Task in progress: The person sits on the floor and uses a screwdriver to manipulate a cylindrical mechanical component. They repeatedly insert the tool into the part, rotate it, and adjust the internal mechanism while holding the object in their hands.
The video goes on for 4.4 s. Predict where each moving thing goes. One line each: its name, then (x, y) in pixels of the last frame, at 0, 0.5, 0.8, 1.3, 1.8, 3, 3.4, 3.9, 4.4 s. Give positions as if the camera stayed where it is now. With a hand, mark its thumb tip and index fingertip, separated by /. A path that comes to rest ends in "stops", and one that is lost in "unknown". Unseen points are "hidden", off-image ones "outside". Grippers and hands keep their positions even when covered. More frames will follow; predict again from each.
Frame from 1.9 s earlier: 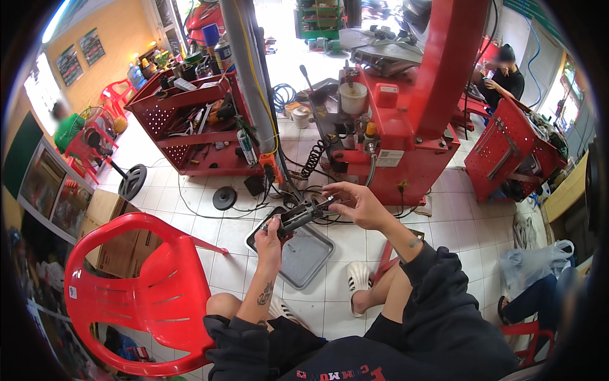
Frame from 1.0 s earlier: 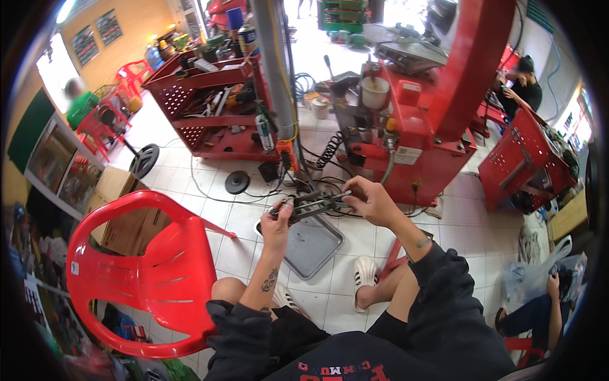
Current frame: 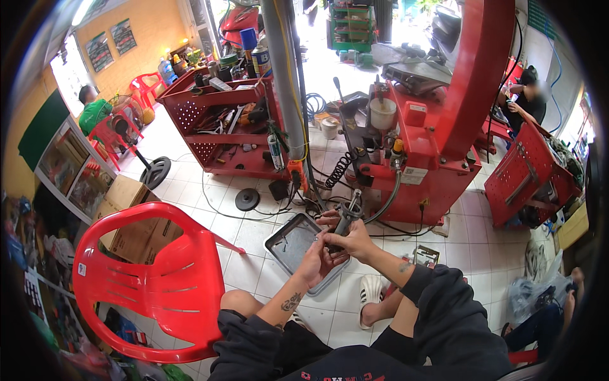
cylindrical metal component with threaded rod: (344, 222) (355, 216) (361, 208) (356, 214) (357, 209) (358, 207) (360, 207) (319, 233) (291, 229)
left hand: (321, 233)/(335, 229) (338, 237)/(340, 237) (341, 233)/(340, 233) (343, 235)/(343, 240) (342, 235)/(342, 234) (331, 231)/(332, 231) (325, 224)/(338, 230) (312, 215)/(319, 216) (270, 214)/(287, 207)
right hand: (327, 237)/(328, 214) (344, 210)/(346, 206) (353, 201)/(353, 200) (347, 206)/(347, 206) (349, 202)/(349, 201) (349, 199)/(345, 205) (349, 202)/(345, 204) (342, 208)/(326, 225) (324, 227)/(318, 258)

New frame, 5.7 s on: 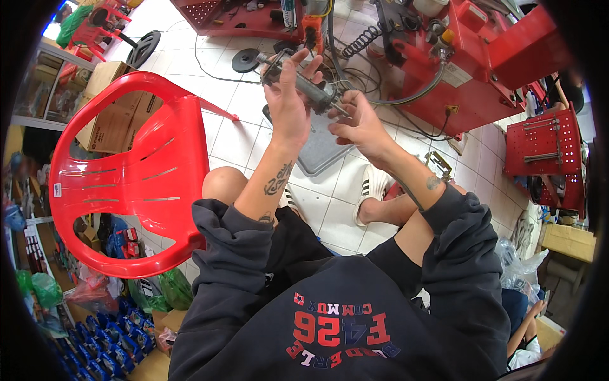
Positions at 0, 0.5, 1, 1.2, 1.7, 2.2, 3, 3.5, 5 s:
left hand: (283, 60)/(295, 57) (276, 59)/(295, 55) (277, 58)/(292, 54) (279, 61)/(292, 58) (281, 60)/(294, 58) (273, 59)/(289, 57) (273, 59)/(288, 59) (263, 60)/(294, 49) (261, 62)/(301, 62)
right hand: (338, 103)/(332, 109) (339, 100)/(330, 109) (338, 101)/(334, 98) (343, 92)/(329, 99) (339, 102)/(329, 114) (330, 115)/(332, 106) (333, 111)/(329, 109) (338, 99)/(329, 113) (330, 118)/(326, 124)

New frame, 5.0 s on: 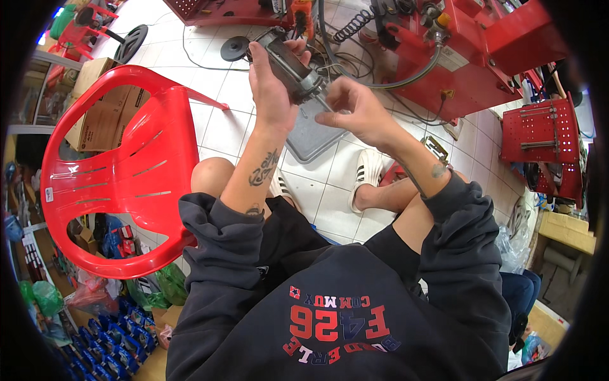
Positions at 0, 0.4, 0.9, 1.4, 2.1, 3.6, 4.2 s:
cylindrical metal component with threaded rod: (288, 69) (284, 67) (299, 72) (300, 72) (299, 71) (309, 67) (273, 82)
left hand: (246, 45)/(290, 44) (240, 44)/(284, 41) (262, 44)/(306, 48) (267, 45)/(308, 48) (264, 44)/(307, 48) (267, 51)/(299, 52) (221, 62)/(268, 44)
right hand: (322, 102)/(318, 108) (336, 85)/(320, 102) (329, 119)/(322, 119) (321, 127)/(318, 115) (323, 124)/(322, 115) (333, 103)/(334, 110) (318, 113)/(316, 113)

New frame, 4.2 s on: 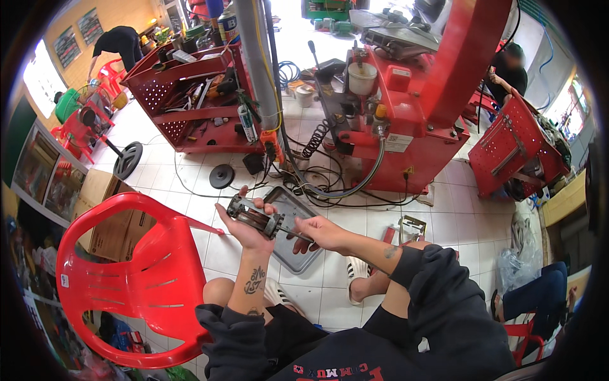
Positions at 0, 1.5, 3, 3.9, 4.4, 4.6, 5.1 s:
left hand: (215, 206)/(246, 189) (215, 205)/(245, 185) (220, 203)/(250, 185) stops
right hand: (292, 236)/(292, 235) (291, 227)/(292, 234) (292, 233)/(296, 222) (293, 234)/(292, 220) (292, 240)/(296, 231) (290, 241)/(295, 236) (292, 226)/(292, 228)

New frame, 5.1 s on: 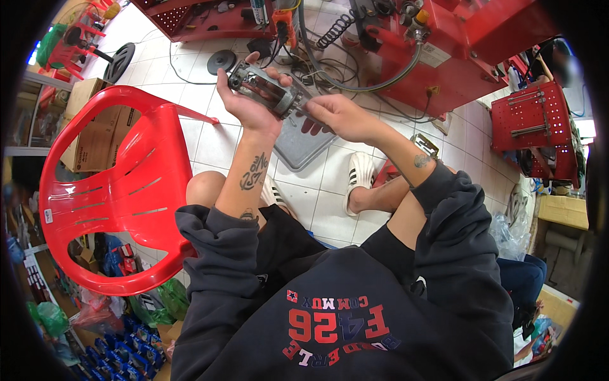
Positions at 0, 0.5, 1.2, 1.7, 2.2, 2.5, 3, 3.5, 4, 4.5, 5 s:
right hand: (305, 108)/(302, 113) (303, 125)/(306, 101) (303, 122)/(303, 103) (301, 114)/(305, 101) (302, 108)/(302, 119) (302, 112)/(305, 110) (299, 118)/(303, 99) (300, 123)/(301, 107) (304, 106)/(306, 102) (302, 116)/(308, 106) (302, 112)/(305, 106)

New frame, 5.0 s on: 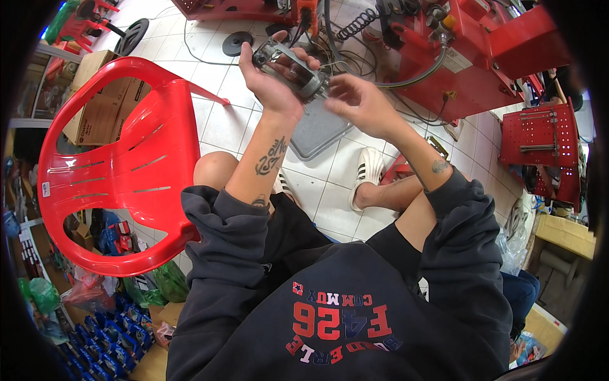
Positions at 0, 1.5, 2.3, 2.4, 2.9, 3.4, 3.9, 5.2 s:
right hand: (326, 100)/(328, 94) (327, 99)/(324, 94) (324, 102)/(327, 84) (322, 106)/(324, 91) (320, 110)/(326, 98) (325, 101)/(326, 101) (326, 95)/(324, 94) (329, 110)/(336, 107)

